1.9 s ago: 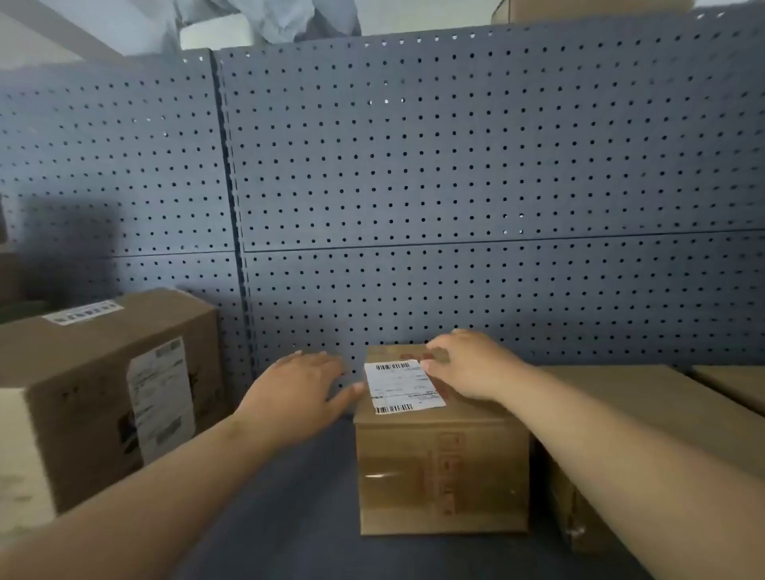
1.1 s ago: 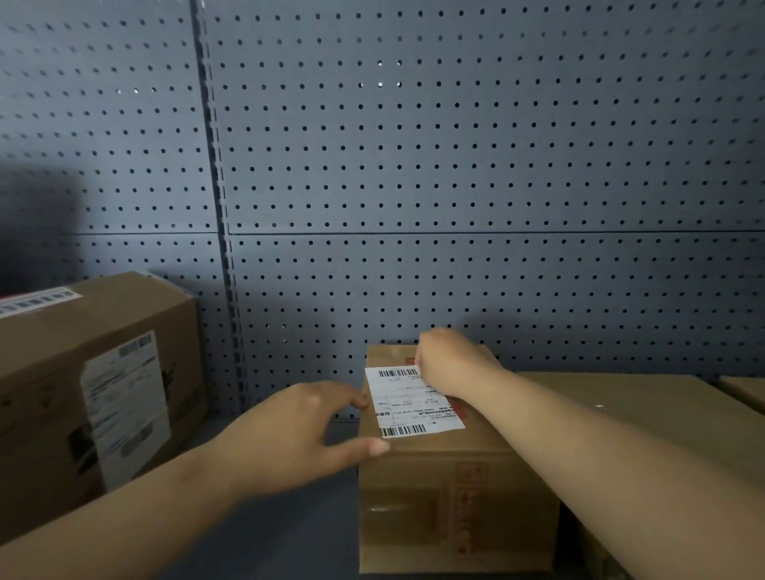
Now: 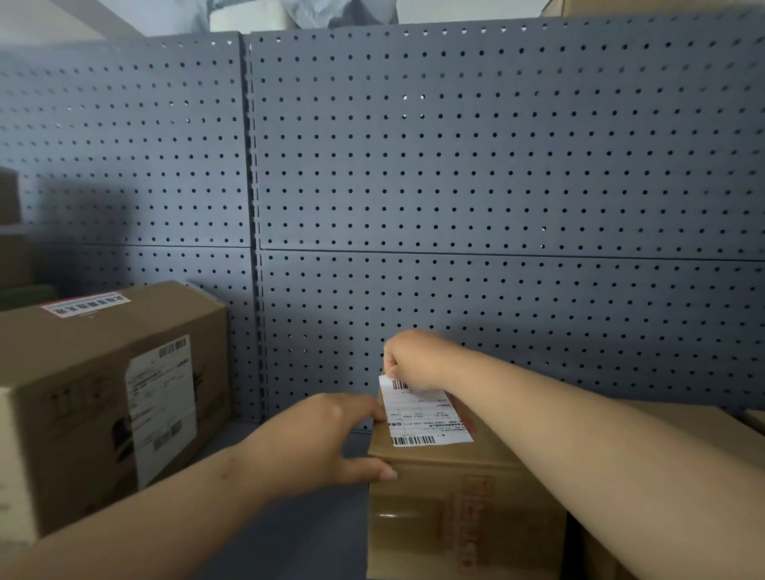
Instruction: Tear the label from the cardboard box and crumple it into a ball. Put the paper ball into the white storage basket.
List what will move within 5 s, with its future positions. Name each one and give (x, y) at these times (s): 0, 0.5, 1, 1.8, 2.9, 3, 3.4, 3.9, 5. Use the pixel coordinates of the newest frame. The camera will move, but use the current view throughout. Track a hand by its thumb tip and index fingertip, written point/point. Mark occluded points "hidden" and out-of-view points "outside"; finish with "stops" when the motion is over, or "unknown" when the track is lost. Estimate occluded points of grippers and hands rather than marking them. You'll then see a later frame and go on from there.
white shipping label: (423, 413) (426, 423) (432, 342) (397, 297) (342, 348) (343, 352) (350, 354) (350, 361) (361, 349)
left hand: (399, 477)/(397, 415) (400, 475)/(390, 426) (406, 476)/(391, 417) (388, 289)/(369, 313) (323, 376)/(316, 366) (332, 368)/(321, 362) (331, 378)/(322, 373) (342, 369)/(327, 370) (347, 367)/(337, 362)
right hand: (414, 366)/(407, 383) (370, 392)/(374, 394) (438, 285)/(441, 302) (409, 269)/(396, 282) (398, 373)/(407, 383) (417, 367)/(421, 373) (384, 374)/(390, 382) (443, 402)/(462, 420) (427, 373)/(438, 389)

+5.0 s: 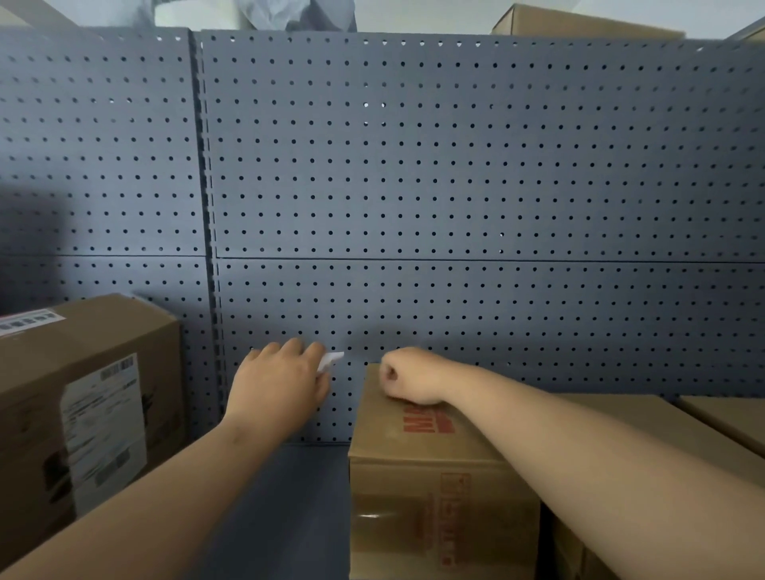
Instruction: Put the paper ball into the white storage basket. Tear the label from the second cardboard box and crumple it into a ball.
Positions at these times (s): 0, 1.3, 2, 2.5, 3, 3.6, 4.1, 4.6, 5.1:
white shipping label: (329, 360) (495, 343) outside outside outside outside hidden hidden hidden
left hand: (314, 379)/(304, 375) (480, 341)/(470, 321) outside outside outside outside outside (625, 382)/(597, 391) (603, 469)/(582, 462)
right hand: (396, 380)/(407, 396) (569, 398)/(565, 414) outside outside outside outside outside (664, 377)/(652, 374) (579, 421)/(584, 422)

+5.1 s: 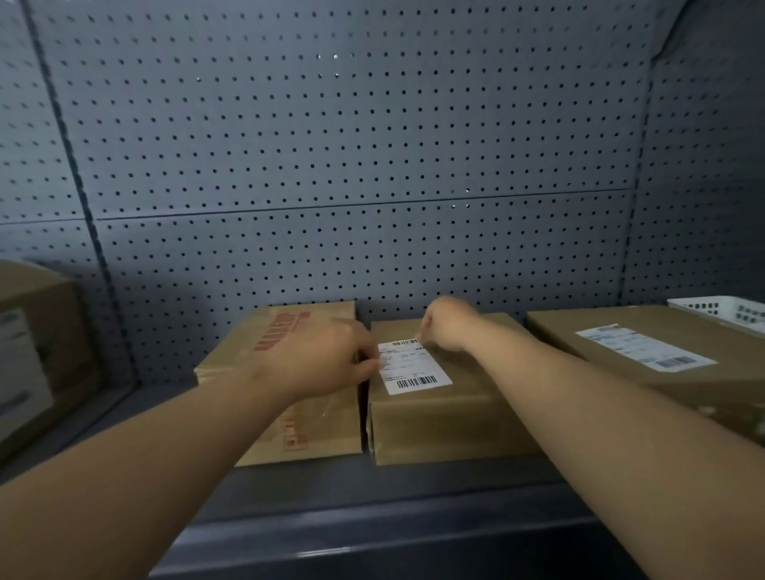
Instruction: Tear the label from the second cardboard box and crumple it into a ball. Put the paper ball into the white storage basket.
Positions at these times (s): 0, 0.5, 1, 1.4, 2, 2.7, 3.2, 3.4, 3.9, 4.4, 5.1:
white shipping label: (410, 366) (409, 366) (409, 364) (408, 371) (411, 368) (417, 359) (432, 285) (404, 262) (401, 271) (389, 286) (338, 280)
left hand: (384, 358)/(381, 357) (394, 412)/(388, 388) (401, 400)/(392, 384) (400, 400)/(389, 384) (402, 398)/(393, 380) (398, 403)/(382, 394) (396, 408)/(382, 397) (405, 393)/(379, 383) (396, 266)/(384, 243) (352, 282)/(357, 288) (279, 311)/(299, 303)
right hand: (415, 334)/(426, 336) (410, 339)/(418, 343) (405, 329)/(424, 345) (377, 342)/(379, 348) (384, 333)/(379, 345) (418, 298)/(391, 291) (446, 256)/(440, 263) (426, 247)/(415, 254) (415, 264)/(391, 265) (408, 293)/(373, 261) (408, 379)/(398, 380)

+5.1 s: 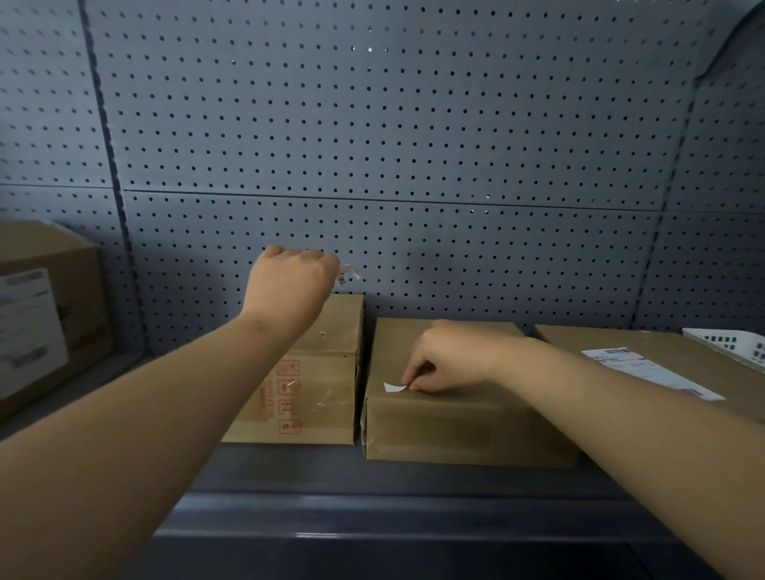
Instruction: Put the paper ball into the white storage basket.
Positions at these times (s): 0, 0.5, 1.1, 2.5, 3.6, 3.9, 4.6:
white shipping label: (348, 274) (362, 286) (383, 287) hidden hidden hidden hidden
left hand: (288, 297)/(308, 292) (351, 283)/(332, 293) (375, 284)/(355, 291) (312, 304)/(343, 292) (304, 319)/(338, 297) (305, 313)/(336, 301) (291, 328)/(326, 308)
right hand: (406, 379)/(397, 378) (399, 365)/(392, 370) (395, 278)/(387, 287) (405, 335)/(403, 345) (413, 354)/(417, 360) (402, 362)/(405, 367) (383, 370)/(389, 371)

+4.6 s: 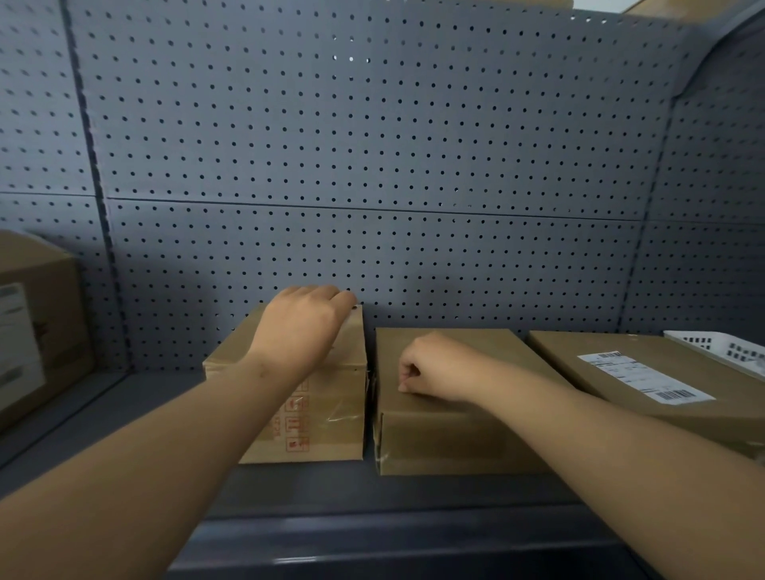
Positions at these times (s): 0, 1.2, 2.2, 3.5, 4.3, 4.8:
white shipping label: hidden hidden hidden hidden (553, 315) outside
left hand: (296, 341)/(333, 320) (308, 323)/(342, 309) (308, 322)/(345, 308) (326, 324)/(355, 305) (537, 285)/(548, 285) (752, 290)/(749, 259)
right hand: (394, 382)/(398, 383) (390, 384)/(393, 384) (412, 385)/(411, 390) (391, 385)/(388, 389) (541, 306)/(534, 299) (759, 290)/(758, 290)

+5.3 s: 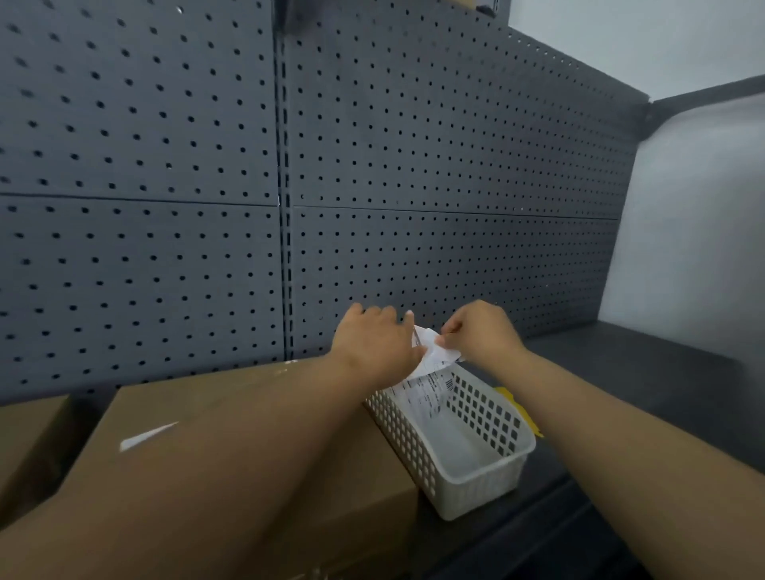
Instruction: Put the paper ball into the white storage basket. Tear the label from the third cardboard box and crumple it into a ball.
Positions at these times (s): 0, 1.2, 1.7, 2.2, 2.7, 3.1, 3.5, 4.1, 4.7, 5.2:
white shipping label: (432, 353) (426, 387) stops
white shipping label: (146, 438) (146, 438) (146, 438) (146, 438) (146, 438) (146, 438) (175, 483) (175, 486) (159, 501) (166, 503)
left hand: (422, 341)/(406, 300) (378, 345)/(354, 349) (333, 340)/(307, 346) (140, 370)/(120, 368) (18, 475)/(15, 471) (83, 506)/(83, 496) outside/(103, 482) outside/(84, 513) outside/(98, 498) outside/(103, 485)
right hand: (437, 337)/(441, 343) (421, 338)/(445, 363) (383, 313)/(412, 345) (229, 341)/(240, 355) (171, 408)/(198, 408) (212, 417)/(236, 416) (237, 408)/(220, 430) (154, 431)/(177, 418) (116, 452)/(130, 447) (134, 452)/(128, 457)

